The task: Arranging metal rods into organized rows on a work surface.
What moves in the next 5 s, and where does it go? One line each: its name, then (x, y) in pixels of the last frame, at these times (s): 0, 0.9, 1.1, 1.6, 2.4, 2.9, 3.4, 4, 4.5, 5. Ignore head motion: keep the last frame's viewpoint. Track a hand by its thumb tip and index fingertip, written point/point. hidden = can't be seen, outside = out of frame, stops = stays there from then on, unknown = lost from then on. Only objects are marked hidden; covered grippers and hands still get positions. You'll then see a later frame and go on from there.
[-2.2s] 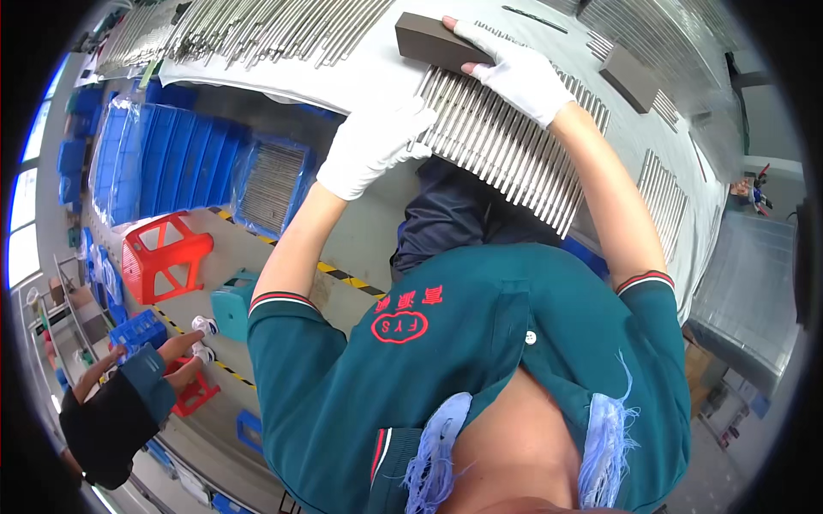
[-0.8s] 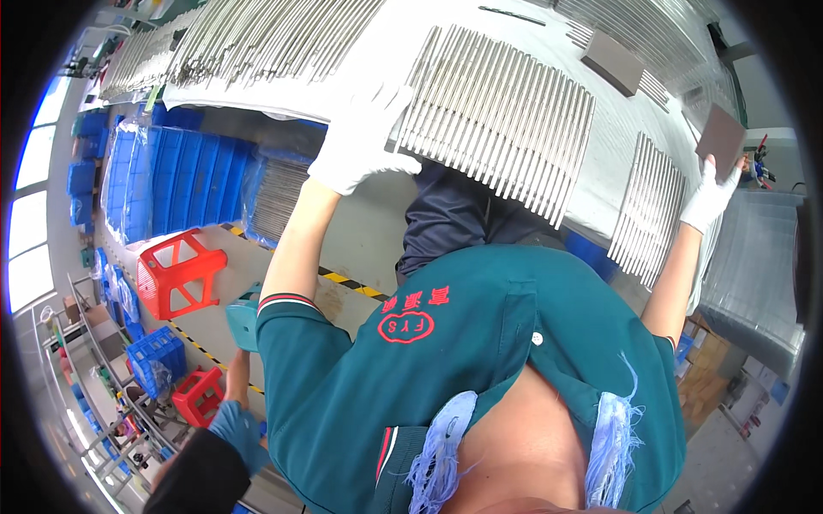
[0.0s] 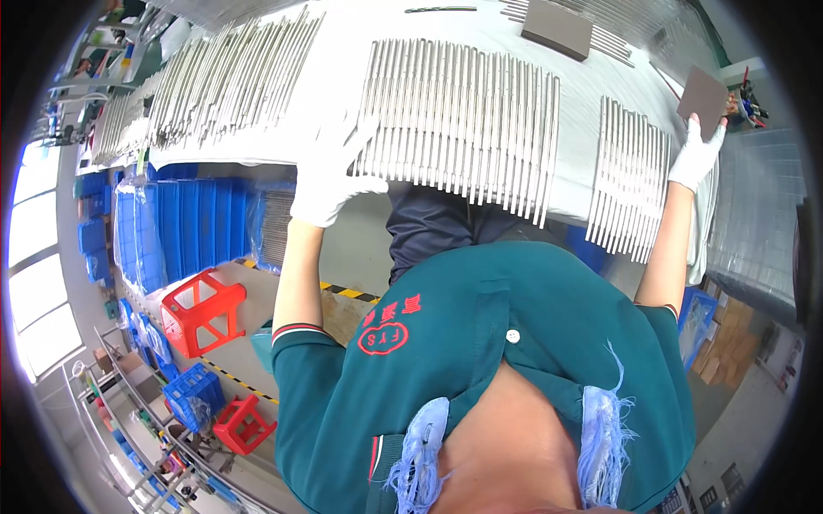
batch of steel rods: (388, 109) (391, 106) (389, 109) (372, 108) (365, 104) (355, 105) stops
batch of steel rods: (460, 121) (460, 121) (460, 121) (460, 121) (460, 121) (465, 113) (462, 114) (440, 109) (455, 110) (419, 111)
batch of steel rods: (531, 141) (531, 141) (531, 141) (531, 141) (531, 141) (531, 141) (531, 141) (531, 141) (531, 141) (523, 122)
left hand: (392, 191)/(370, 120) (449, 209)/(445, 130) (438, 203)/(428, 128) (411, 197)/(394, 126) (393, 195)/(370, 128) (492, 222)/(504, 143) (492, 232)/(511, 159) (466, 230)/(473, 151) (477, 232)/(494, 159) (544, 252)/(580, 188)

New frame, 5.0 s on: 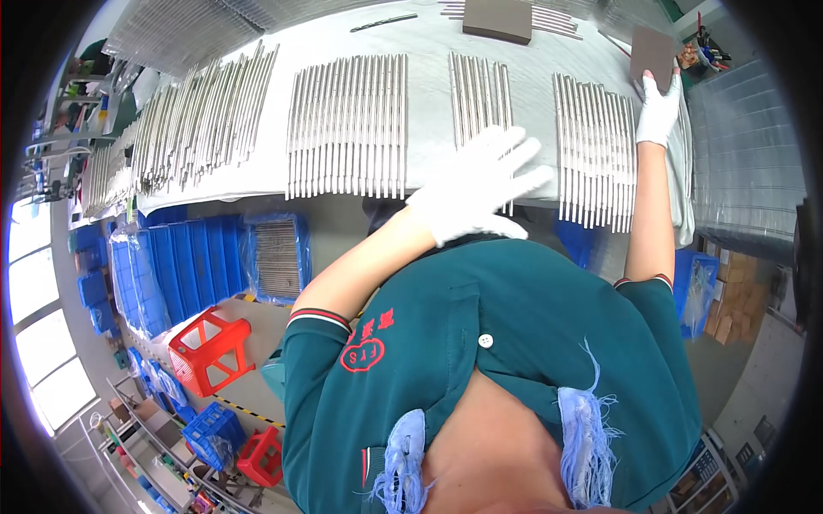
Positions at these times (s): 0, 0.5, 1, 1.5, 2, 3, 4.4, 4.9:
dark brown sanding block: (652, 58) (656, 58) (659, 59) (663, 59) (668, 62) (420, 73) (401, 80) (366, 90)
batch of steel rods: (316, 128) (316, 128) (316, 128) (320, 126) (326, 126) (303, 136) (295, 137) (296, 140)
batch of steel rods: (377, 125) (377, 125) (377, 125) (380, 120) (382, 119) (364, 131) (356, 135) (360, 139)
batch of steel rods: (481, 116) (452, 116) (432, 117) (437, 113) (434, 133) stops
left hand: (522, 239)/(547, 169) (485, 233)/(497, 159) (477, 225)/(485, 151) (475, 222)/(476, 143) (506, 230)/(517, 152) (373, 198)/(364, 168) (379, 187)/(379, 165) (370, 191)/(377, 167)

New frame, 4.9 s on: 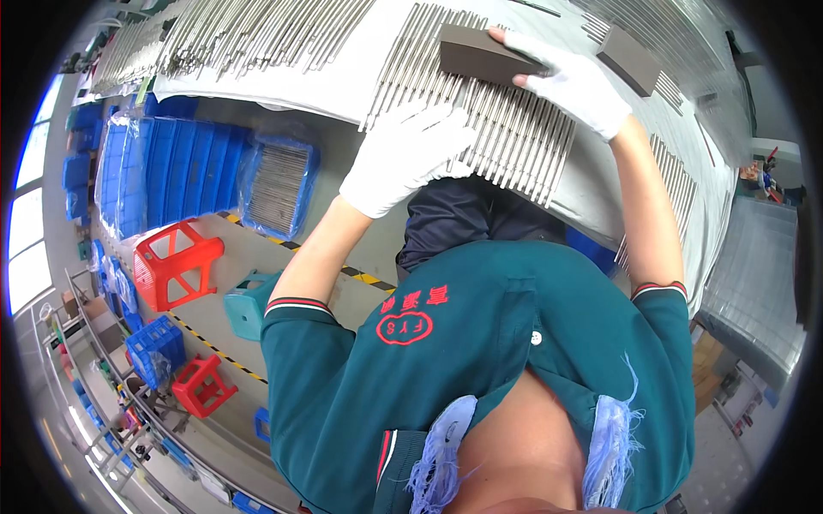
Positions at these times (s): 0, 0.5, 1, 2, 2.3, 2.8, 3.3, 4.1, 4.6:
dark brown sanding block: (486, 57) (730, 133) (736, 175) (730, 191) (728, 188) (731, 185) (730, 170) (613, 67) (631, 72)
batch of steel rods: (401, 71) (409, 70) stops
batch of steel rods: (465, 103) (479, 98) (487, 98) stops
batch of steel rods: (535, 144) (535, 144) (544, 126) (536, 121) stops
batch of steel rods: (657, 167) (657, 167) (657, 167) (641, 194) (634, 187) (642, 192) (621, 170) (617, 168) (606, 171)
left hand: (445, 158)/(467, 137) (446, 185)/(454, 126) (464, 183)/(471, 118) (554, 272)/(611, 238) (545, 269)/(603, 230) (571, 283)/(623, 257) (580, 288)/(633, 261) (593, 267)/(617, 239) (581, 279)/(621, 262)
right hand: (528, 84)/(509, 40) (721, 147)/(746, 149) (725, 177)/(746, 195) (729, 193)/(742, 193) (729, 192)/(740, 191) (723, 192)/(737, 200) (722, 181)/(735, 178) (633, 103)/(623, 82) (664, 97)/(621, 73)

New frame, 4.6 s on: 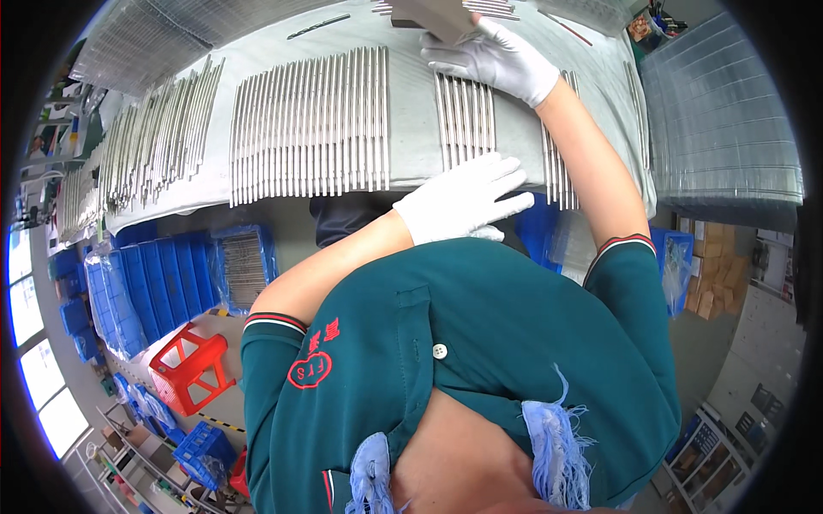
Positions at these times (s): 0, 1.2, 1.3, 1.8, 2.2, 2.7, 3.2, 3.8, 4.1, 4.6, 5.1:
dark brown sanding block: (435, 17) (446, 17) (529, 16) (502, 11) (534, 25) (554, 33) (470, 20) (546, 34) (500, 23) (517, 29) (508, 28)
batch of steel rods: (465, 121) (439, 113) (421, 111) (419, 120) stops
batch of steel rods: (559, 161) (559, 161) (559, 161) (560, 126) (560, 127) (562, 129) (534, 134) (553, 134) (538, 131) stops
left hand: (498, 235)/(530, 197) (446, 237)/(477, 188) (424, 233)/(450, 176) (570, 237)/(600, 220) (573, 221)/(600, 205) (569, 239)/(603, 216) (510, 239)/(550, 215) (544, 242)/(578, 225) (508, 235)/(546, 216) (525, 237)/(559, 222) (511, 239)/(549, 219)
right hand: (476, 15)/(431, 23) (501, 13)/(461, 16) (559, 9)/(520, 2) (540, 11)/(509, 8) (561, 23)/(533, 12) (587, 34)/(552, 18) (521, 19)/(475, 16) (566, 40)/(529, 31) (527, 23)/(487, 11) (545, 32)/(507, 24) (534, 22)/(490, 14)

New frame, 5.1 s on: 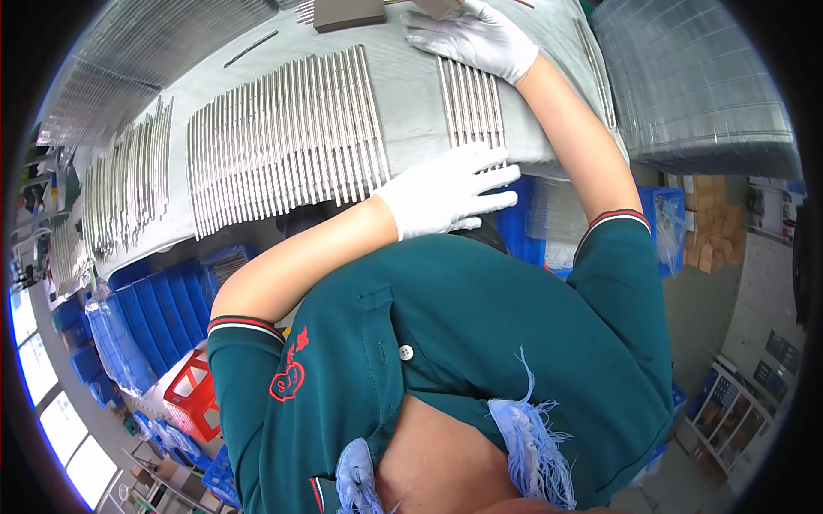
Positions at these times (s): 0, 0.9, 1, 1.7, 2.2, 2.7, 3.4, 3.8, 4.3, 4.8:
dark brown sanding block: (437, 8) (431, 9) (407, 11) outside (297, 42) (363, 22) (386, 13) (284, 40) (305, 32) (298, 39)
batch of steel rods: (309, 131) (309, 131) (309, 131) (309, 131) (309, 131) (309, 131) (309, 131) (307, 131) (332, 126) (319, 129)
batch of steel rods: (356, 122) (356, 122) (356, 122) (356, 122) (363, 122) (396, 117) (411, 113) (426, 138) stops
batch of steel rods: (472, 109) (470, 110) (458, 113) (497, 120) (476, 66) stops
left hand: (474, 224)/(511, 197) (476, 221)/(511, 196) (460, 222)/(492, 194) (464, 222)/(495, 173) (407, 235)/(429, 176) (443, 227)/(484, 188) (456, 229)/(493, 193) (374, 216)/(376, 154) (381, 225)/(385, 159) (370, 233)/(378, 168)
right hand: outside outside outside outside (331, 24)/(311, 41) (399, 8)/(368, 15) (429, 9)/(398, 22) (298, 9)/(268, 38) (325, 13)/(300, 35) (310, 20)/(290, 42)

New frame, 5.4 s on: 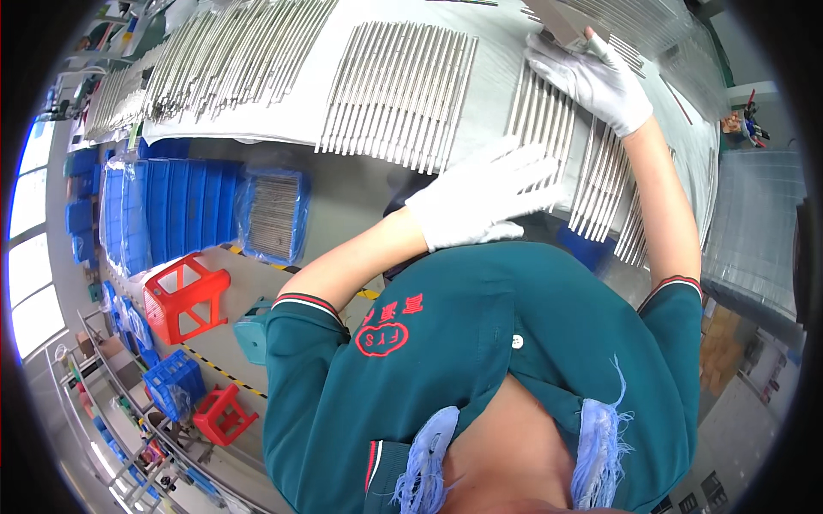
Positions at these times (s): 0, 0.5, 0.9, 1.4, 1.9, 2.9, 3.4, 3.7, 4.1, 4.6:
dark brown sanding block: (558, 21) (403, 8) (462, 12) (421, 8) outside outside (406, 3) outside (500, 26) (502, 52)
batch of steel rods: (419, 98) (419, 99) (458, 110) (434, 99) (474, 113) (474, 121) stops
batch of steel rods: (538, 128) (534, 145) stops
right hand: (588, 32)/(536, 38) outside (491, 8)/(452, 13) outside/(420, 9) (514, 3)/(470, 19) outside/(410, 21) outside/(402, 9) outside/(458, 16) (518, 45)/(529, 19) (517, 81)/(524, 37)

